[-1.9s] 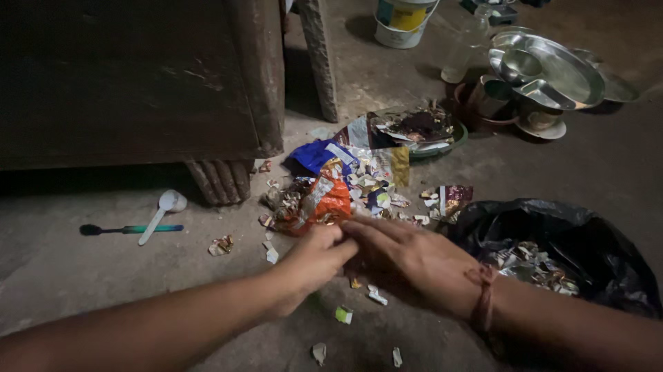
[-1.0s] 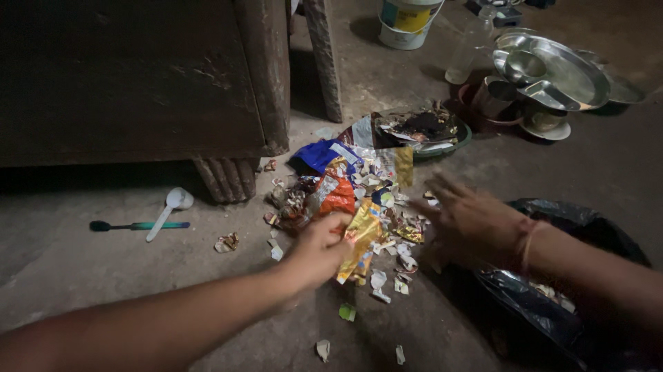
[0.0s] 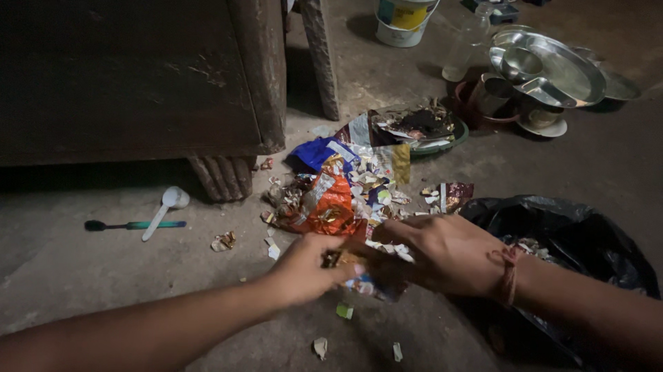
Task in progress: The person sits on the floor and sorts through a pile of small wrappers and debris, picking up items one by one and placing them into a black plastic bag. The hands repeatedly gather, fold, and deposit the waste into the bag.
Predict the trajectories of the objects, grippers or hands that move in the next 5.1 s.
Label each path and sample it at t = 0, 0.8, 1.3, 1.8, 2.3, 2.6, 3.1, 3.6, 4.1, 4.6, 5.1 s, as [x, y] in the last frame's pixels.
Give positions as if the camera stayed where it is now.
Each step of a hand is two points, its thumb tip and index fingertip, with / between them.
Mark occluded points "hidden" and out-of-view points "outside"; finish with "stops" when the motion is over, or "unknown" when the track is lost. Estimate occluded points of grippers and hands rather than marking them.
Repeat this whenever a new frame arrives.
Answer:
gold foil wrapper with blue stripe: [368, 271] [381, 240] [371, 260] [393, 255] [388, 236] [370, 237] [385, 237] [461, 234] [443, 244] [412, 229] [385, 244]
left hand: [364, 271]/[359, 258] [357, 247]/[361, 236] [369, 248]/[371, 248] [345, 253]/[367, 244] [365, 232]/[372, 227] [344, 198]/[383, 210] [368, 212]/[397, 219] [414, 217]/[424, 241] [409, 247]/[406, 238] [401, 243]/[401, 242] [362, 237]/[371, 251]
right hand: [395, 268]/[383, 239] [410, 233]/[391, 200] [397, 247]/[377, 211] [435, 209]/[421, 221] [412, 226]/[407, 198] [401, 249]/[387, 216] [400, 260]/[377, 211] [472, 245]/[449, 215] [440, 272]/[422, 205] [428, 253]/[406, 232] [362, 258]/[355, 234]

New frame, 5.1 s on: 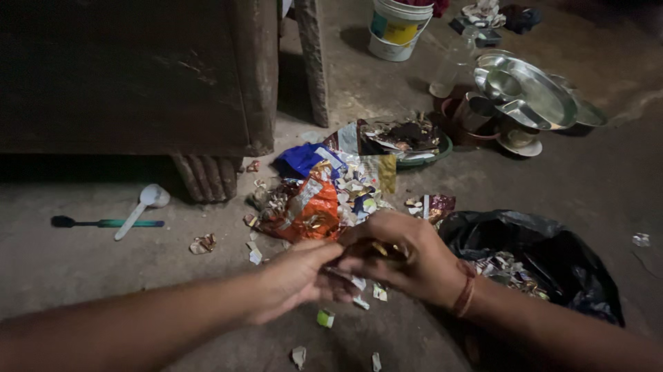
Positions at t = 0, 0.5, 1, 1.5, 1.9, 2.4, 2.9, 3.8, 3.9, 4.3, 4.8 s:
gold foil wrapper with blue stripe: [371, 254] [376, 236] [350, 197] [355, 230] [370, 246] [419, 243] [540, 320] stops
orange snack wrapper: [309, 208] [309, 208] [309, 208] [309, 208] [309, 208] [309, 208] [309, 208] [335, 182] [355, 159] [372, 159] [384, 166]
left hand: [347, 245]/[356, 260] [371, 250]/[367, 241] [353, 212]/[348, 236] [348, 236]/[355, 239] [352, 234]/[365, 233] [357, 239]/[361, 219] [290, 231]/[296, 223] [319, 177]/[313, 177] [332, 172]/[329, 170] [362, 162]/[365, 147] [381, 160]/[381, 132]
right hand: [347, 267]/[341, 242] [380, 245]/[379, 230] [358, 248]/[374, 156] [374, 243]/[363, 201] [375, 242]/[363, 222] [416, 233]/[407, 231] [500, 268]/[486, 246] [368, 153]/[361, 155] [401, 121]/[389, 126] [386, 164]/[384, 142] [382, 165]/[378, 159]

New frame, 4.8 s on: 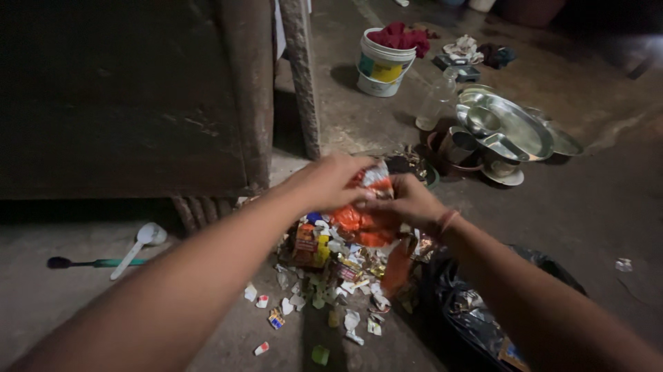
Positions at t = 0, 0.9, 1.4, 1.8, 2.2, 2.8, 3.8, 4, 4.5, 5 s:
orange snack wrapper: [368, 211] [387, 170] [394, 152] [386, 190] [378, 173] [438, 141] [445, 123] [434, 129] [381, 140] [446, 156]
left hand: [368, 199]/[367, 173] [353, 146]/[345, 129] [347, 144]/[345, 136] [338, 179]/[338, 158] [332, 157]/[329, 153] [391, 125]/[361, 114] [396, 133]/[390, 149] [381, 127]/[363, 128] [344, 123]/[347, 130] [396, 169]/[387, 163]
right hand: [369, 203]/[366, 197] [382, 172]/[384, 172] [411, 120]/[404, 123] [357, 159]/[351, 143] [362, 164]/[373, 105] [398, 110]/[397, 99] [420, 111]/[416, 115] [417, 128]/[413, 123] [345, 179]/[350, 139] [417, 152]/[415, 137]

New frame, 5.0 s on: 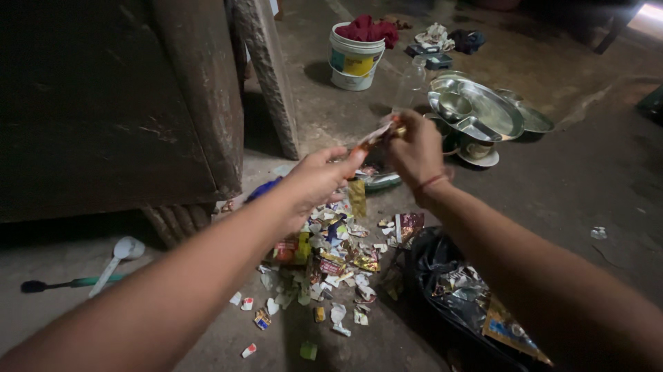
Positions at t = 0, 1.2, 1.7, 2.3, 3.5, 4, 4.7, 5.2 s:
orange snack wrapper: [376, 136] [382, 141] [332, 178] [329, 175] [351, 165] [329, 184] [306, 165] [338, 185]
left hand: [360, 157]/[354, 153] [398, 148]/[389, 159] [365, 199]/[356, 199] [326, 167]/[329, 178] [349, 160]/[348, 158] [330, 174]/[339, 164] [315, 170]/[316, 151] [347, 197]/[336, 175]
right hand: [383, 139]/[381, 125] [368, 146]/[367, 133] [347, 212]/[333, 151] [344, 201]/[349, 147] [367, 172]/[361, 159] [339, 210]/[342, 115] [309, 215]/[319, 132] [347, 209]/[347, 178]

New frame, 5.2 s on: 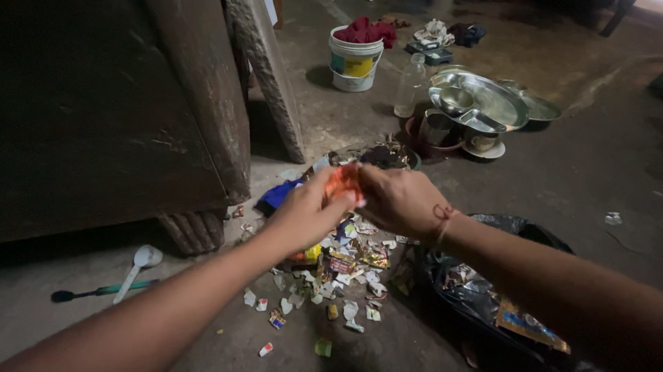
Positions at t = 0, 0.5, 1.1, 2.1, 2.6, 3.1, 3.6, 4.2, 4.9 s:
orange snack wrapper: [344, 184] [347, 215] [346, 195] [330, 222] [344, 216] [326, 204] [338, 196] [345, 193] [233, 109]
left hand: [353, 194]/[341, 174] [361, 228]/[354, 220] [329, 210]/[335, 198] [346, 229]/[338, 225] [342, 207]/[347, 204] [332, 209]/[328, 201] [345, 208]/[341, 195] [347, 206]/[345, 193] [236, 159]/[233, 139]
right hand: [354, 207]/[352, 176] [375, 239]/[360, 187] [353, 225]/[350, 171] [345, 239]/[338, 206] [353, 224]/[340, 191] [344, 233]/[327, 185] [350, 203]/[355, 195] [353, 206]/[355, 187] [250, 137]/[239, 95]

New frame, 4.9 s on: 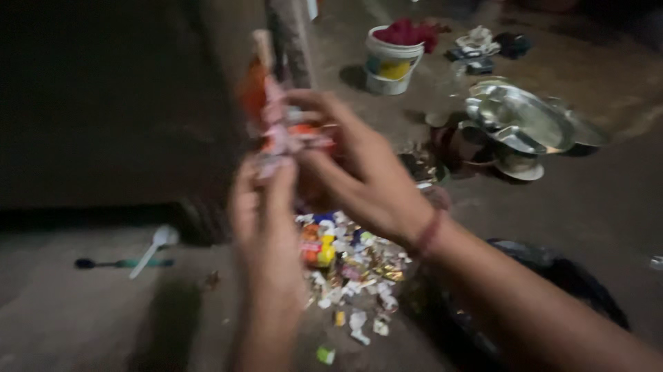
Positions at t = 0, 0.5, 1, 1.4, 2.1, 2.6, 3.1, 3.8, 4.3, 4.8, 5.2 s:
orange snack wrapper: [282, 119] [337, 145] [304, 198] [330, 186] [321, 218] [363, 213] [348, 225] [452, 235] [343, 219] [395, 230] [363, 227]
left hand: [279, 168]/[276, 146] [342, 175]/[357, 160] [325, 211]/[333, 203] [338, 212]/[338, 206] [303, 215]/[332, 210] [373, 225]/[348, 192] [339, 218]/[341, 191] [476, 279]/[423, 225] [336, 220]/[335, 207] [397, 249]/[381, 232] [368, 234]/[361, 234]
right hand: [298, 150]/[289, 106] [352, 183]/[351, 148] [334, 211]/[342, 172] [351, 214]/[352, 198] [318, 247]/[314, 193] [380, 201]/[367, 201] [387, 206]/[348, 184] [478, 207]/[453, 214] [370, 204]/[351, 180] [416, 201]/[402, 193] [382, 206]/[366, 215]

